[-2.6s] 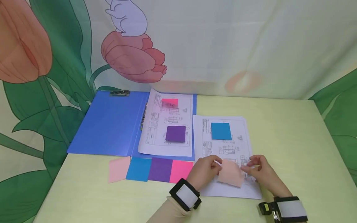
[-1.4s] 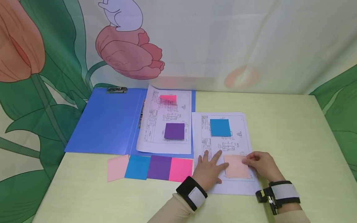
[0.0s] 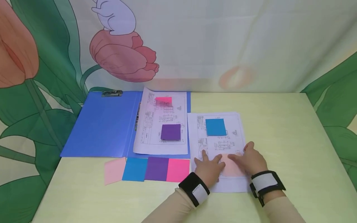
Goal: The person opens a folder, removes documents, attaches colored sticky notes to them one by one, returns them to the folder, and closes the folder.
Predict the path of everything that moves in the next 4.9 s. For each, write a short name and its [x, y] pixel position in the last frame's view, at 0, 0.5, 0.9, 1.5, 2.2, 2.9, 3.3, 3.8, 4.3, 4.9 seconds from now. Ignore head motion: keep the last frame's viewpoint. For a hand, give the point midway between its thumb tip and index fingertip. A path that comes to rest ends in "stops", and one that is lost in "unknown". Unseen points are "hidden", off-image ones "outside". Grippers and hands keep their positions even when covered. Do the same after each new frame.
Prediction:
peach sticky note: [231, 165] [171, 133] stops
printed drawing sheet with blue and peach notes: [219, 149] [219, 149] [224, 150] [223, 145] [164, 115] [162, 122] stops
hot pink sticky note pad: [178, 170] [178, 170] [178, 170] [178, 170] [178, 170] [178, 170] [178, 170] [179, 172] [204, 205] [202, 191]
left hand: [213, 164] [203, 161] [189, 163] [188, 161] [136, 133] [135, 134] [133, 136] [171, 168] [189, 180] [196, 172]

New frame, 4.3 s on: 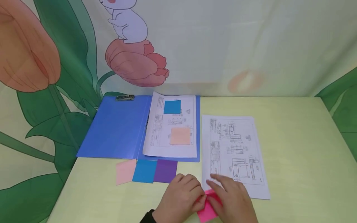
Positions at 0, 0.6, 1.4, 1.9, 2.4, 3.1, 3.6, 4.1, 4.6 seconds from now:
hot pink sticky note pad: [209, 207] [207, 195] [182, 173] [189, 172] stops
hot pink sticky note: hidden [214, 187] [257, 173] [249, 177] [227, 165] [230, 133] stops
left hand: [196, 184] [204, 176] [179, 162] [187, 161] [212, 151] [211, 138] stops

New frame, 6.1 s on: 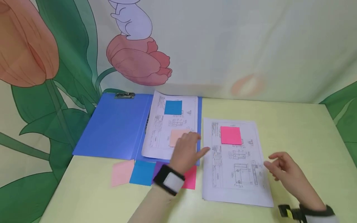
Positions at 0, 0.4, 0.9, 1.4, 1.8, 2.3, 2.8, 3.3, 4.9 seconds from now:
blue sticky note pad: [143, 173] [143, 173] [143, 173] [143, 174] [143, 173] [165, 188] [198, 215] [200, 188] [147, 173]
blue sticky note: hidden hidden hidden hidden hidden hidden hidden [206, 192] [221, 190]
left hand: [195, 143] [145, 170] [140, 166] [142, 174] [140, 173] [157, 184] [194, 195] [194, 178] [206, 175]
right hand: [252, 153] [246, 186] [238, 186] [234, 189] [230, 190] [197, 188] [195, 198] [199, 190] unknown

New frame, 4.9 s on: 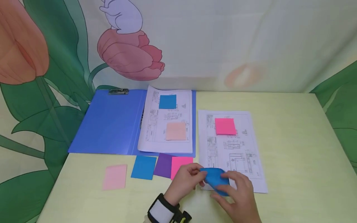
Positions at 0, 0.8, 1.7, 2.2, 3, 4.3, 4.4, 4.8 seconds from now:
blue sticky note: [216, 180] [242, 163] [243, 164] [242, 164] [243, 164] [175, 131] stops
printed drawing sheet with pink and blue notes: [230, 149] [230, 149] [230, 149] [230, 149] [230, 149] [179, 105] [172, 114] [167, 120]
left hand: [201, 166] [221, 164] [223, 167] [223, 167] [223, 165] [164, 129] [163, 134] [161, 145]

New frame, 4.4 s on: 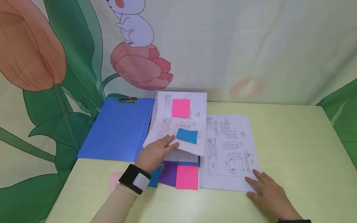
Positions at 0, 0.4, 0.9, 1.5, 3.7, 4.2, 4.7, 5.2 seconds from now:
printed drawing sheet with pink and blue notes: [178, 123] [174, 128] stops
peach sticky note pad: [114, 182] [114, 182] [114, 182] [119, 181] [121, 183] [121, 186] stops
peach sticky note: hidden hidden hidden hidden [264, 186] [217, 180] [227, 128] [224, 130]
left hand: [170, 142] [167, 152] [165, 166] [116, 174] [121, 171] [203, 168] [208, 128] [206, 132]
right hand: [235, 177] [235, 177] [234, 177] [234, 177] [257, 172] unknown

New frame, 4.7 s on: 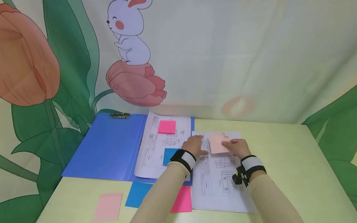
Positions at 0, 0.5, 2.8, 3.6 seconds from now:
peach sticky note pad: [108, 207] [108, 207] hidden [123, 196]
right hand: [216, 141] [213, 142] [234, 154] [229, 198]

